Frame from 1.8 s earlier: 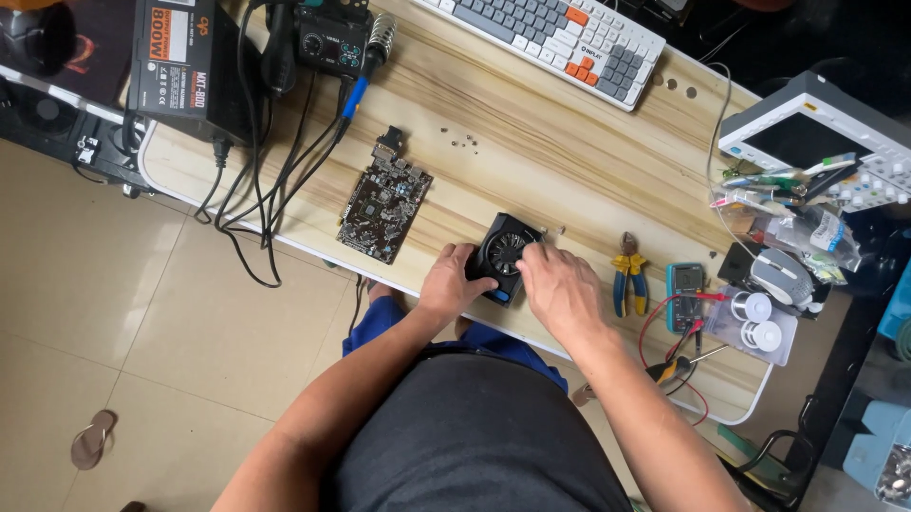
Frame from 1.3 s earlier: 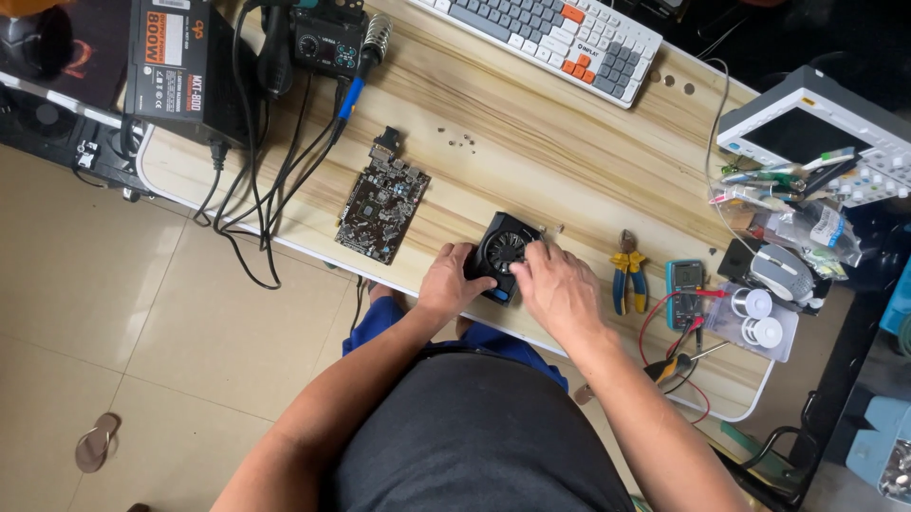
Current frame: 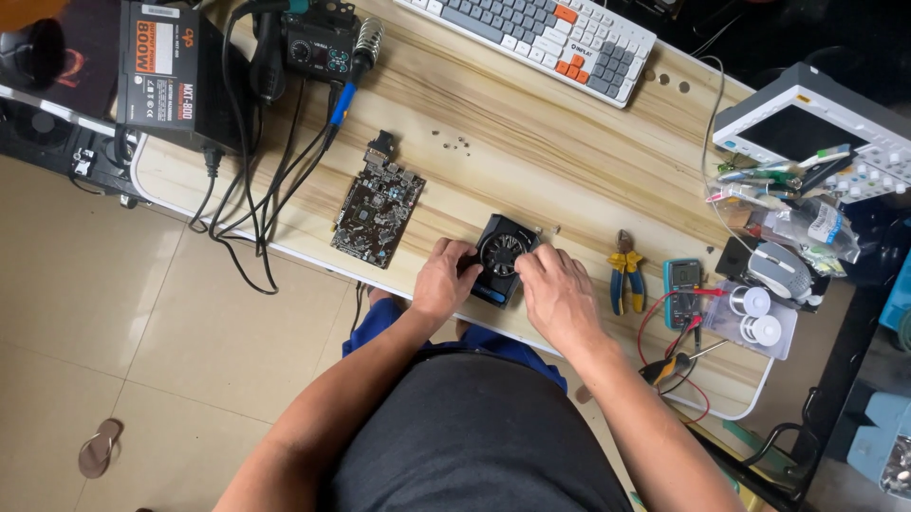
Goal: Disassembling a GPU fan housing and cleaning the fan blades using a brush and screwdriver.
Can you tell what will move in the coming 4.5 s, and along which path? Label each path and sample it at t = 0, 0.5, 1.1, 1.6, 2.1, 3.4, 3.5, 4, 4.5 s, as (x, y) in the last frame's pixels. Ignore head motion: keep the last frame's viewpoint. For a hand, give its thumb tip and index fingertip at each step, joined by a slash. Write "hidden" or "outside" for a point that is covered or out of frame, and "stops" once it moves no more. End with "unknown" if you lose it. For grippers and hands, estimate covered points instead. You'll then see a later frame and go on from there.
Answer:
red-handled screwdriver: hidden (527, 273) (595, 301) (587, 290) (569, 253) stops
left hand: (481, 269)/(471, 254) (494, 268)/(492, 257) (454, 192)/(452, 190) (468, 172)/(462, 158) (524, 292)/(495, 207) (499, 306)/(482, 234) (499, 305)/(484, 237) (504, 288)/(504, 250) (505, 271)/(508, 248)
right hand: (524, 277)/(522, 273) (530, 282)/(529, 279) (599, 324)/(592, 315) (564, 324)/(568, 314) (528, 305)/(531, 296) (518, 272)/(522, 272) (518, 274)/(523, 274) (518, 278)/(524, 275) (527, 272)/(547, 253)

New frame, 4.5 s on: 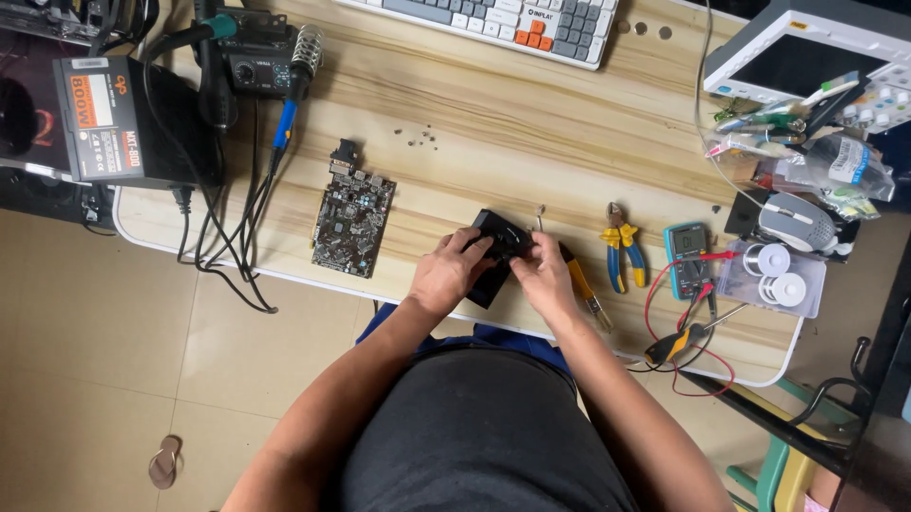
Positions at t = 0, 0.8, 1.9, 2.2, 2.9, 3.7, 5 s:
black GPU fan housing with heatsink: (494, 256) (494, 265) (472, 300) (472, 308) (468, 287) (465, 251) (460, 252)
red-handled screwdriver: (541, 228) (541, 228) (541, 228) (541, 228) (539, 265) (556, 261) (491, 249)
left hand: (490, 262)/(491, 238) (480, 252)/(479, 242) (452, 299)/(488, 277) (458, 311)/(501, 271) (448, 270)/(485, 265) (480, 285)/(456, 227) (458, 265)/(447, 235)
right hand: (513, 260)/(534, 236) (530, 247)/(529, 215) (511, 279)/(509, 274) (533, 281)/(512, 274) (548, 272)/(554, 258) (551, 281)/(550, 276) (492, 254)/(495, 243)

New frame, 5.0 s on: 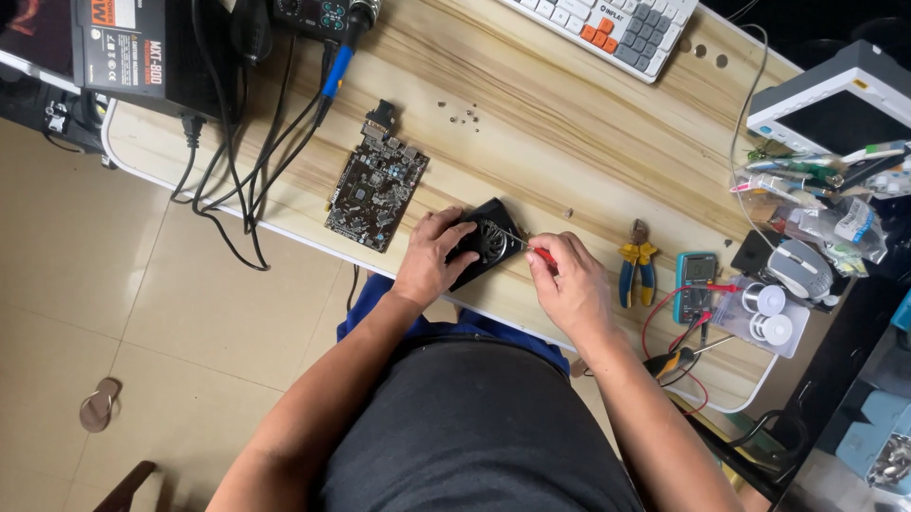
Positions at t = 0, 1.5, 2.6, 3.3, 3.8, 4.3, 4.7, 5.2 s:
black GPU fan housing with heatsink: (481, 242) (483, 249) (557, 274) (562, 286) (564, 301) (571, 305) (571, 297) (569, 293)
red-handled screwdriver: (530, 247) (561, 253) (608, 307) (624, 308) (621, 326) (632, 335) (632, 314) (636, 297)
left hand: (477, 255)/(472, 222) (483, 268)/(461, 229) (534, 276)/(539, 237) (540, 291)/(545, 248) (541, 302)/(547, 259) (527, 322)/(554, 264) (530, 323)/(555, 258) (529, 314)/(548, 257)
right hand: (529, 253)/(533, 241) (561, 255)/(561, 246) (583, 299)/(592, 289) (627, 317)/(615, 301) (637, 331)/(624, 326) (647, 334)/(629, 328) (640, 323)/(625, 308) (627, 303)/(626, 299)

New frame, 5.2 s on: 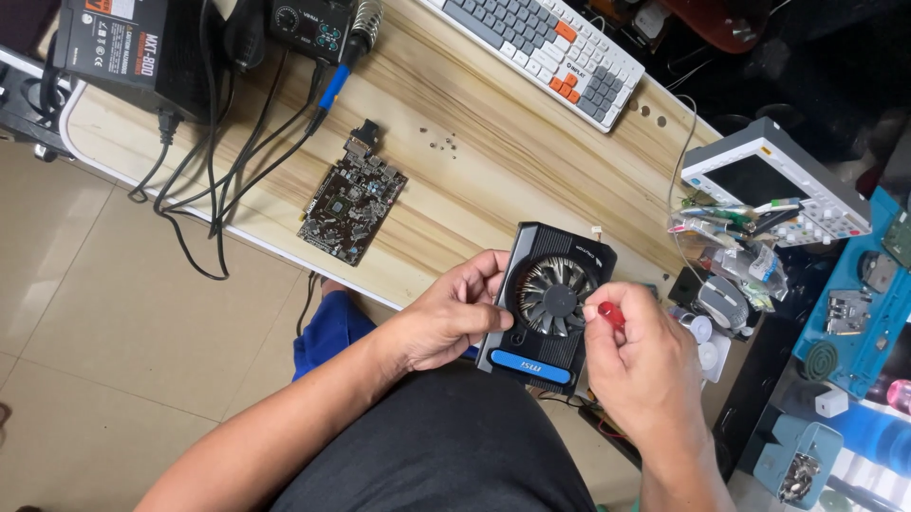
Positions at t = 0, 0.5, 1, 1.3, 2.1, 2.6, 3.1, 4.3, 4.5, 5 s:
black GPU fan housing with heatsink: (548, 304) (542, 308) (540, 292) (531, 279) (528, 277) (522, 272) (519, 263) (517, 272) (531, 272) (540, 270)
red-handled screwdriver: (605, 310) (609, 306) (654, 337) (636, 387) (581, 364) (568, 344) (570, 337) (546, 319) (588, 339) (580, 344)
left hand: (512, 322)/(530, 271) (512, 315)/(540, 276) (504, 313)/(527, 255) (496, 306)/(511, 247) (496, 305)/(510, 245) (499, 296)/(502, 246) (500, 290)/(499, 237) (484, 259)/(504, 259) (490, 257)/(515, 254) (500, 259)/(520, 257)
right hand: (598, 315)/(596, 312) (600, 311)/(600, 302) (640, 336)/(630, 315) (634, 394)/(648, 374) (580, 379)/(599, 364) (555, 353)/(581, 336) (552, 346)/(583, 335) (551, 334)/(562, 319) (574, 349)/(611, 337) (581, 354)/(583, 339)

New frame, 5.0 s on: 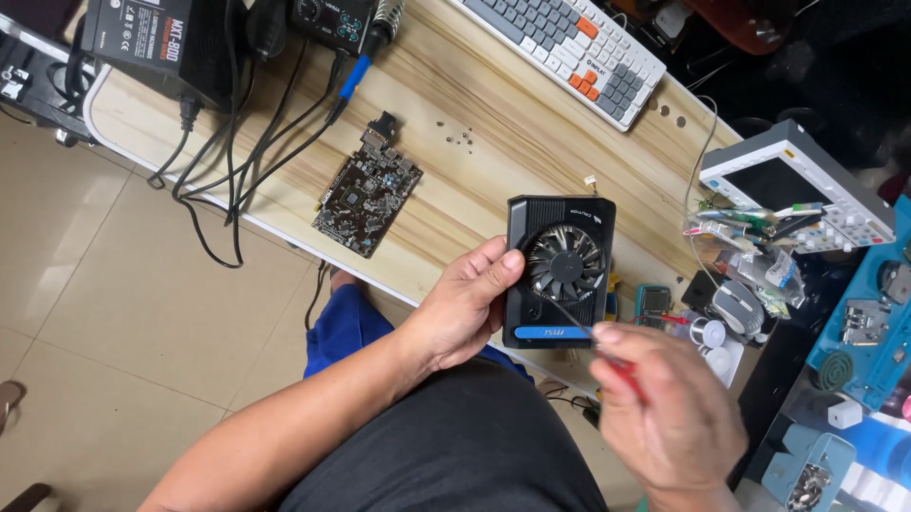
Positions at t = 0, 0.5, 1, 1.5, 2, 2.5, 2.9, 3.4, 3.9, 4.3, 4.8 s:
black GPU fan housing with heatsink: (559, 270) (515, 249) (507, 249) (502, 252) (500, 256) (502, 257) (504, 260) (539, 273) stops
red-handled screwdriver: (601, 346) (578, 328) (550, 317) (533, 308) (535, 310) (566, 326) (570, 326) (578, 342) (589, 338) (592, 328) (592, 326)
left hand: (520, 257)/(539, 257) (506, 251)/(513, 225) (501, 255)/(502, 225) (507, 249)/(499, 224) (498, 251)/(495, 229) (499, 250)/(497, 229) (489, 247)/(497, 236) (506, 261)/(527, 257) (513, 265)/(531, 262) stops
right hand: (601, 355)/(604, 340) (586, 341)/(573, 315) (556, 329)/(547, 312) (552, 325)/(541, 318) (548, 329)/(538, 327) (548, 329)/(561, 311) (557, 331)/(569, 316) (572, 375)/(601, 360) (587, 362)/(616, 349) (609, 345)/(619, 328) (610, 344)/(621, 330)

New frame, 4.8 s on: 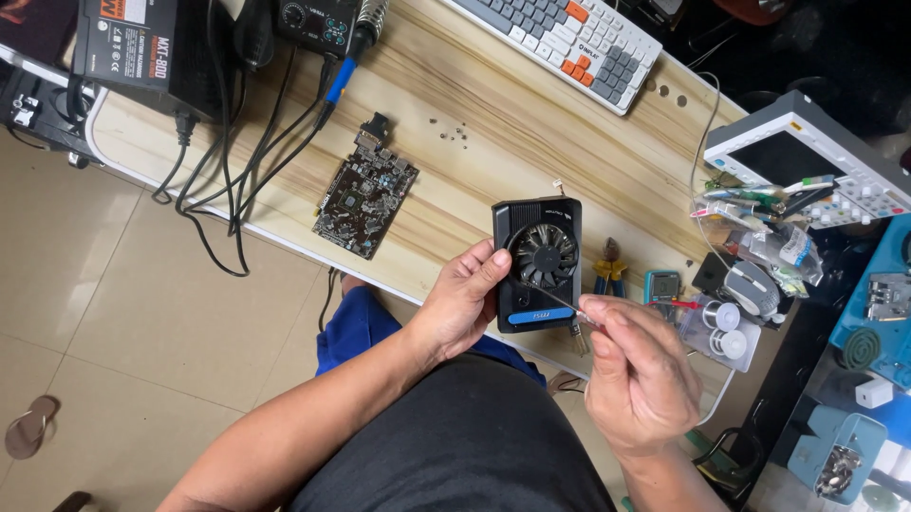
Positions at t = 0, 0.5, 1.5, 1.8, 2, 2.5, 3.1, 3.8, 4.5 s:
black GPU fan housing with heatsink: (538, 265) (534, 261) (535, 265) (534, 266) (533, 266) (507, 256) (479, 255) (493, 254) (493, 254)
red-handled screwdriver: (582, 316) (580, 314) (599, 323) (599, 323) (600, 327) (618, 335) (632, 321) (611, 302) (628, 310)
left hand: (508, 256)/(524, 248) (506, 254)/(520, 251) (502, 254)/(518, 255) (501, 255)/(517, 259) (501, 254)/(516, 258) (485, 243)/(492, 244) (470, 240)/(471, 237) (523, 276)/(519, 243) (473, 193)/(477, 202)
right hand: (602, 333)/(611, 318) (597, 339)/(608, 329) (628, 343)/(658, 343) (626, 342)/(650, 340) (632, 348)/(661, 348) (647, 360)/(681, 359) (663, 344)/(694, 345) (632, 315)/(646, 313) (654, 321)/(674, 315)

